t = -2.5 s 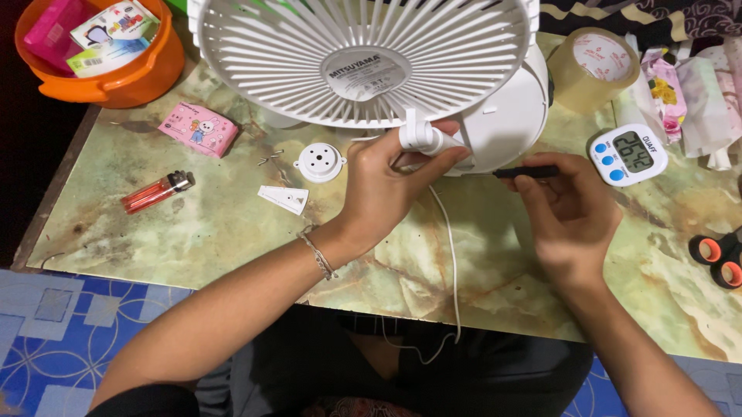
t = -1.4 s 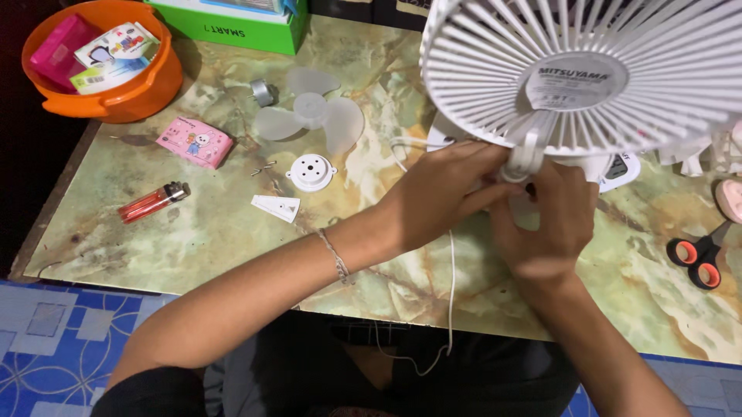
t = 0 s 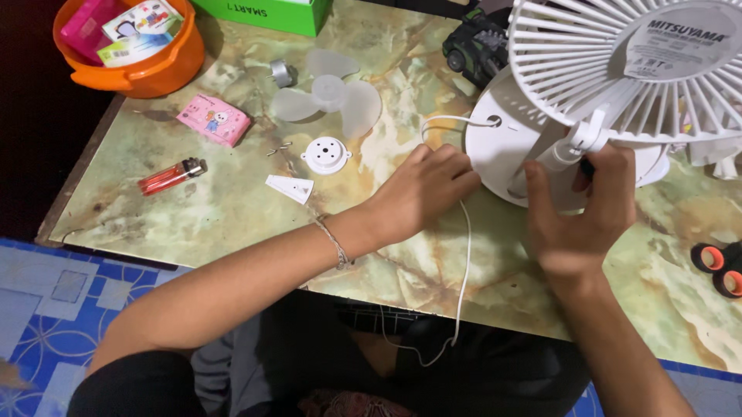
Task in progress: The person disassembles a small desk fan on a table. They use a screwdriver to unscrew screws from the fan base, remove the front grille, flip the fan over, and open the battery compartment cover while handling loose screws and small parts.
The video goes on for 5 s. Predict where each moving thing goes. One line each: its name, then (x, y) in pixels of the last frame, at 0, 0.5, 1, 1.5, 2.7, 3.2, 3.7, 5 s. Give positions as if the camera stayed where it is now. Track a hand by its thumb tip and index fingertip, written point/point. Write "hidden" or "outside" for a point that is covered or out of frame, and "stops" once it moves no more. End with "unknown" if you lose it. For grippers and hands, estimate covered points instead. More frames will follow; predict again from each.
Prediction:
white folding desk fan: (586, 122) (590, 111) (595, 107) (550, 111) (545, 108) (521, 111) (525, 141) (525, 153)
black-handled screwdriver: (587, 168) (592, 153) (589, 154) (558, 167) (546, 176) (596, 182) (651, 188) (604, 184)
left hand: (456, 197)/(470, 185) (463, 201)/(461, 197) (448, 211)/(458, 195) (269, 147)/(269, 134) (485, 68)/outside (480, 65)/outside (451, 104)/(499, 63) (482, 225)/(497, 195)
right hand: (531, 167)/(572, 157) (538, 147)/(590, 130) (540, 148)/(584, 128) (518, 160)/(548, 134) (512, 170)/(542, 133) (508, 164)/(528, 137) (641, 157)/(655, 161) (639, 134)/(606, 133)

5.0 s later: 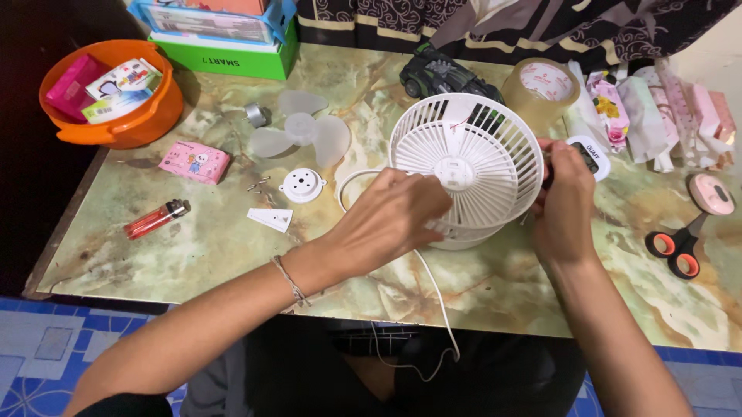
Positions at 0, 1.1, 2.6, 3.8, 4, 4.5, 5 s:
white folding desk fan: (466, 171) (452, 151) (415, 152) (425, 190) (431, 183) (431, 196) (429, 200)
black-handled screwdriver: (541, 191) (525, 207) hidden (521, 110) (441, 124) (425, 156) (422, 172)
left hand: (437, 239)/(444, 209) (446, 232)/(449, 185) (322, 153)/(368, 148) (390, 201)/(362, 138) (396, 170)/(402, 117) (393, 173)/(415, 131) (393, 171)/(415, 133)
right hand: (560, 146)/(534, 148) (528, 152)/(527, 173) (513, 190)/(522, 187) (505, 90)/(494, 77) (430, 128)/(417, 109) (417, 155)/(414, 149) (405, 168)/(417, 157)

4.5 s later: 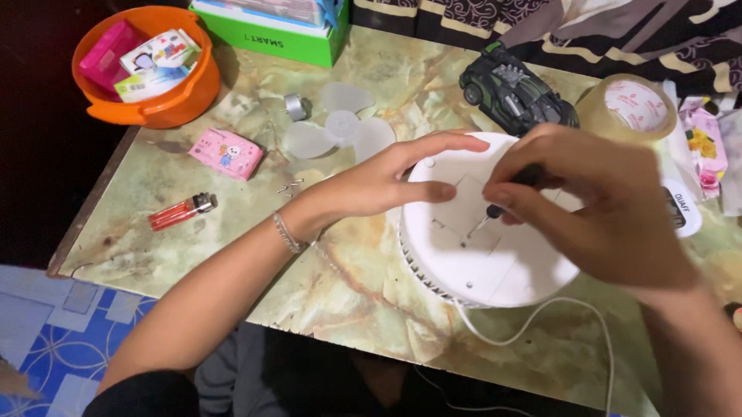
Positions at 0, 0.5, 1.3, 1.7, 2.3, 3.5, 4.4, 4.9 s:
black-handled screwdriver: (506, 199) (498, 218) (495, 217) (503, 218) (513, 215) hidden hidden (522, 212)
left hand: (453, 197)/(487, 147) (453, 196)/(487, 150) (451, 196)/(479, 152) (451, 197)/(472, 158) (514, 227)/(553, 195) (481, 224)/(464, 211) (546, 260)/(518, 229) (473, 160)/(484, 123)
right hand: (496, 196)/(493, 187) (476, 208)/(495, 198) (478, 220)/(483, 210) (495, 223)/(487, 216) (495, 238)/(489, 180) (515, 236)/(517, 195) (500, 250)/(511, 213) (505, 231)/(540, 170)

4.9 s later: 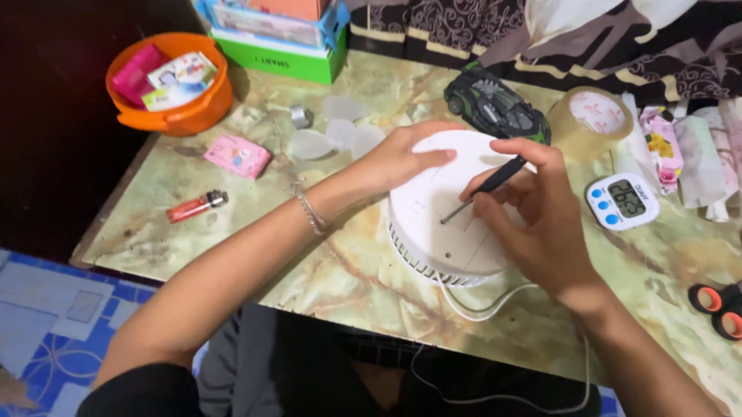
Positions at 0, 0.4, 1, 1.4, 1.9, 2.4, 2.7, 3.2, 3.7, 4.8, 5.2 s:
white folding desk fan: (461, 208) (452, 223) stops
black-handled screwdriver: (489, 185) (477, 213) (496, 227) (485, 235) (484, 244) (465, 233) (484, 222) (473, 235) (471, 219) (484, 238) (482, 241)
left hand: (453, 153)/(462, 124) (398, 204)/(385, 161) (412, 232)/(398, 189) (413, 236)/(407, 194) (410, 241)/(406, 195) (409, 240)/(406, 195) (407, 242)/(404, 197) (406, 237)/(403, 196) (409, 237)/(405, 197) (450, 252)/(460, 244) (465, 264)/(475, 237)
right hand: (478, 203)/(500, 149) (480, 235)/(481, 170) (486, 241)/(533, 186) (469, 245)/(497, 208) (470, 251)/(496, 218) (463, 248)/(474, 204) (477, 226)/(509, 185) (468, 246)/(493, 208) (467, 230)/(482, 186) (468, 247)/(505, 224) (468, 243)/(496, 223)

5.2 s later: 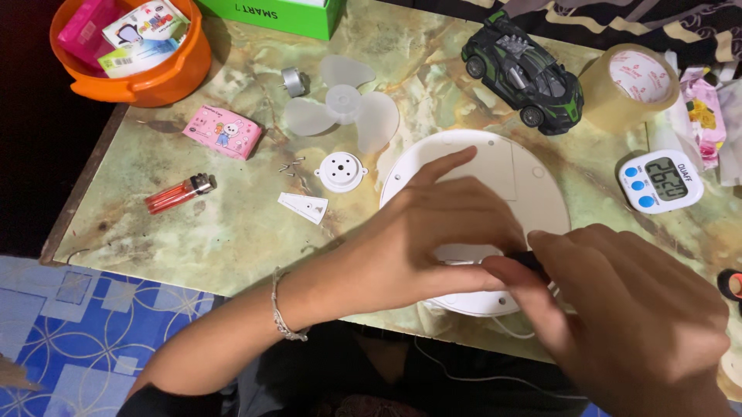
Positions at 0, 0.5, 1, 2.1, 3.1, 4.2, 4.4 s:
white folding desk fan: (475, 222) (466, 226) (467, 228) (477, 225) (484, 224) (483, 233) (484, 237)
black-handled screwdriver: (524, 262) (516, 258) (488, 263) (484, 268) (477, 285) (482, 277) (482, 278)
left hand: (502, 292)/(514, 255) (500, 286)/(504, 259) (425, 248)/(381, 161) (426, 238)/(396, 157) (425, 233)/(405, 156) (427, 241)/(407, 158) (428, 243)/(410, 161)
right hand: (504, 260)/(544, 239) (495, 271)/(547, 266) (497, 281)/(551, 276) (488, 272)/(544, 275) (495, 308)/(509, 279) (513, 297)/(495, 263) (538, 298)/(484, 266)

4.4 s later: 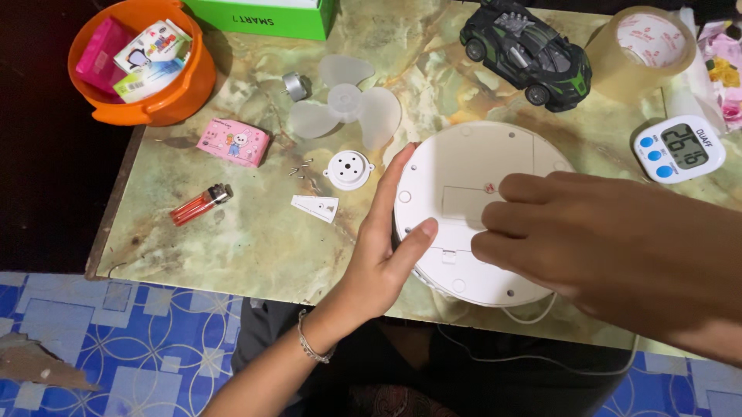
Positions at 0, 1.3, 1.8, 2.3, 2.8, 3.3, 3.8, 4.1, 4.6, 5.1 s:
black-handled screwdriver: (491, 255) (488, 259) (490, 258) (492, 256) (494, 255) hidden hidden hidden hidden (529, 242)
left hand: (433, 224)/(410, 147) (429, 224)/(409, 147) (431, 222)/(411, 145) (430, 221)/(410, 145) (435, 221)/(413, 144) (433, 218)/(410, 140) (434, 219)/(412, 144) (438, 219)/(417, 156) (472, 256)/(482, 230) (501, 265)/(517, 231)
right hand: (549, 271)/(493, 244) (515, 279)/(508, 242) (537, 290)/(458, 231) (547, 297)/(466, 255) (507, 257)/(502, 205) (529, 285)/(443, 196) (556, 288)/(445, 207) (538, 301)/(452, 205) (492, 286)/(398, 194) (501, 248)/(541, 229)

